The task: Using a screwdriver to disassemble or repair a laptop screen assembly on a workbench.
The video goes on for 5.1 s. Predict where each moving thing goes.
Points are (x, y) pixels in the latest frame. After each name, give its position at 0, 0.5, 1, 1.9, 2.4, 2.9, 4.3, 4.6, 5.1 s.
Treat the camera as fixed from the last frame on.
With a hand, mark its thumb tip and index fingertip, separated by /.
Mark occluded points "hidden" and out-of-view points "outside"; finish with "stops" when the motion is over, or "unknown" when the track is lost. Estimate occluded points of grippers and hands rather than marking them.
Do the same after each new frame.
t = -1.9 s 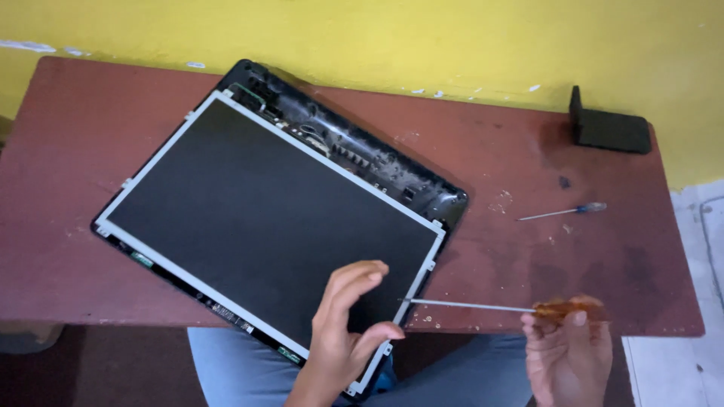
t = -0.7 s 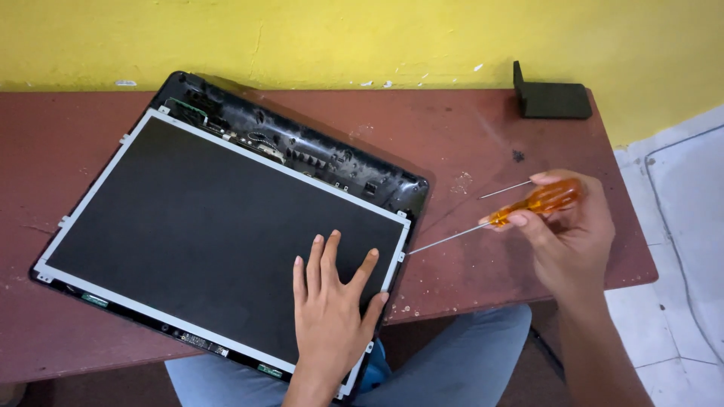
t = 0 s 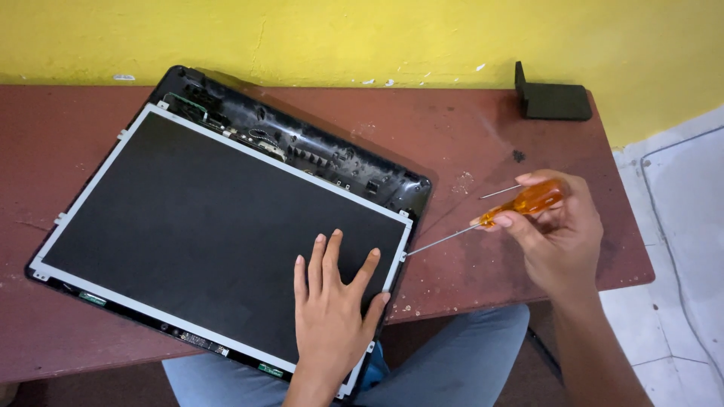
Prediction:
orange-handled screwdriver: (501, 215) (490, 222) (445, 252) (466, 246) (461, 234) (469, 241) (464, 256) (468, 243) (481, 234)
right hand: (500, 212)/(527, 185) (484, 226)/(513, 194) (419, 272)/(442, 235) (454, 260)/(466, 226) (461, 245)/(471, 192) (468, 254)/(480, 197) (448, 271)/(474, 236) (469, 256)/(486, 213) (466, 237)/(485, 205)

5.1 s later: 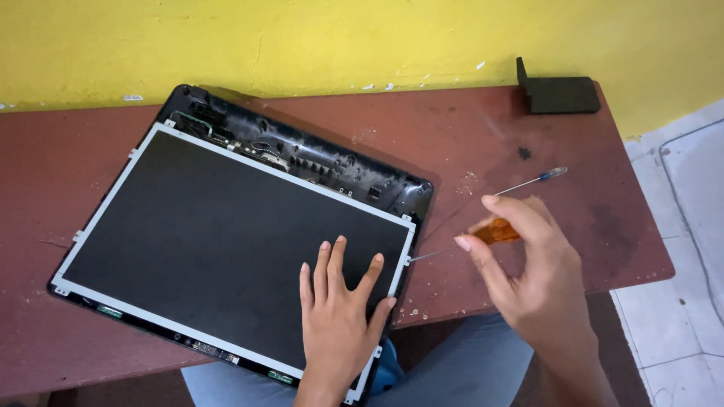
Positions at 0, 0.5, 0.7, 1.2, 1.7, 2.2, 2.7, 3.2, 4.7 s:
orange-handled screwdriver: (481, 235) (460, 260) (453, 251) (463, 249) (479, 243) (478, 244) (464, 249) (458, 258) (453, 246)
right hand: (465, 239)/(483, 206) (436, 267)/(462, 242) (430, 255)/(445, 224) (446, 255)/(462, 233) (498, 254)/(519, 208) (465, 244)/(472, 220) (441, 252)/(465, 239) (463, 267)/(460, 225) (451, 250)/(456, 220)

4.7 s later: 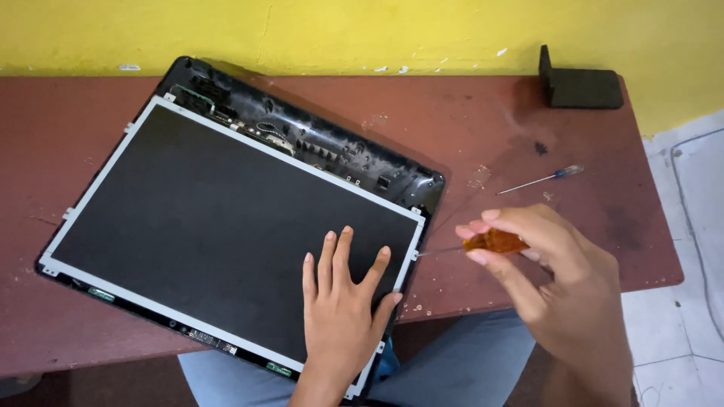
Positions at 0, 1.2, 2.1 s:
right hand: (475, 248)/(484, 217) (484, 256)/(475, 218) (495, 267)/(503, 210)

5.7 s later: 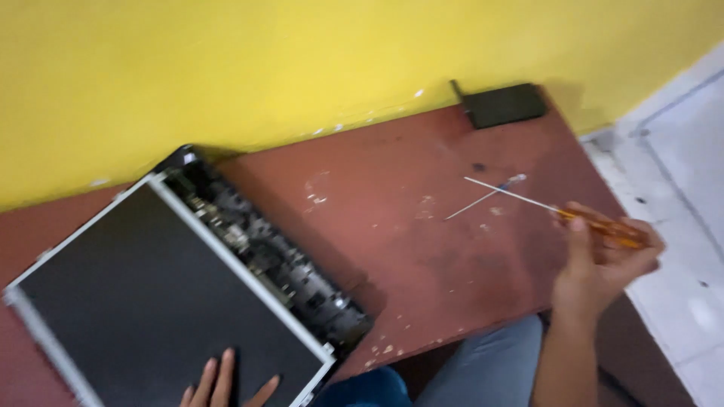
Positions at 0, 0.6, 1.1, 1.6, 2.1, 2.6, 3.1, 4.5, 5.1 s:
laptop screen assembly: (187, 311) (168, 339) (168, 339) (168, 339) (168, 339) (168, 339) (173, 318) (140, 331) (122, 348)
orange-handled screwdriver: (562, 214) (449, 289) (412, 326) (406, 333) (403, 321) (397, 318) (436, 300) (401, 317) (353, 340)
left hand: (253, 385)/(273, 369) (255, 373)/(257, 353) (227, 387)/(234, 374) (222, 391)/(232, 385) (219, 396)/(226, 392) outside/(216, 382) (309, 403)/(253, 370) outside/(236, 380) outside/(237, 379)
right hand: (580, 218)/(625, 227) (481, 299)/(517, 268) (442, 331)/(464, 296) (435, 337)/(455, 303) (428, 322)/(442, 291) (420, 314)/(425, 290) (473, 296)/(464, 292) (417, 312)/(421, 304) (367, 336)/(376, 271)

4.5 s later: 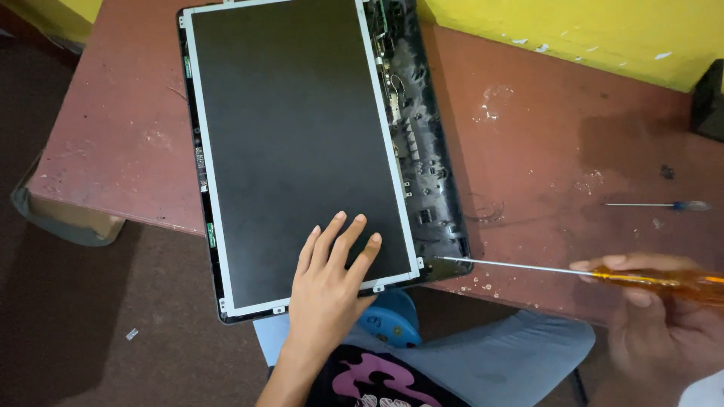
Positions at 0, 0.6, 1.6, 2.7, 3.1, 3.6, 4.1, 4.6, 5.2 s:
orange-handled screwdriver: (594, 275) (564, 270) (550, 267) (496, 280) (496, 280) (496, 262) (496, 274) (495, 294) (501, 297)
right hand: (634, 280)/(628, 274) (574, 274)/(684, 219) (552, 274)/(642, 215) (488, 302)/(513, 244) (484, 296)/(481, 259) (511, 287)/(552, 237) (486, 298)/(556, 252) (480, 308)/(546, 273) (513, 321)/(503, 278)

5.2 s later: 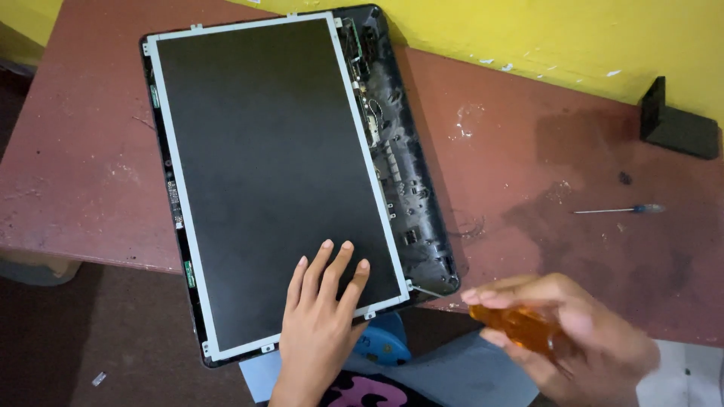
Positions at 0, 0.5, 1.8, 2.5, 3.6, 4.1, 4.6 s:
orange-handled screwdriver: (489, 314) (492, 314) (484, 308) (476, 311) (499, 307) (492, 312) (505, 309)
right hand: (501, 337)/(489, 295) (511, 336)/(525, 291) (460, 321)/(485, 301) (471, 328)/(499, 296) (509, 316)/(500, 295) (482, 331)/(503, 294) (480, 319)/(522, 298)

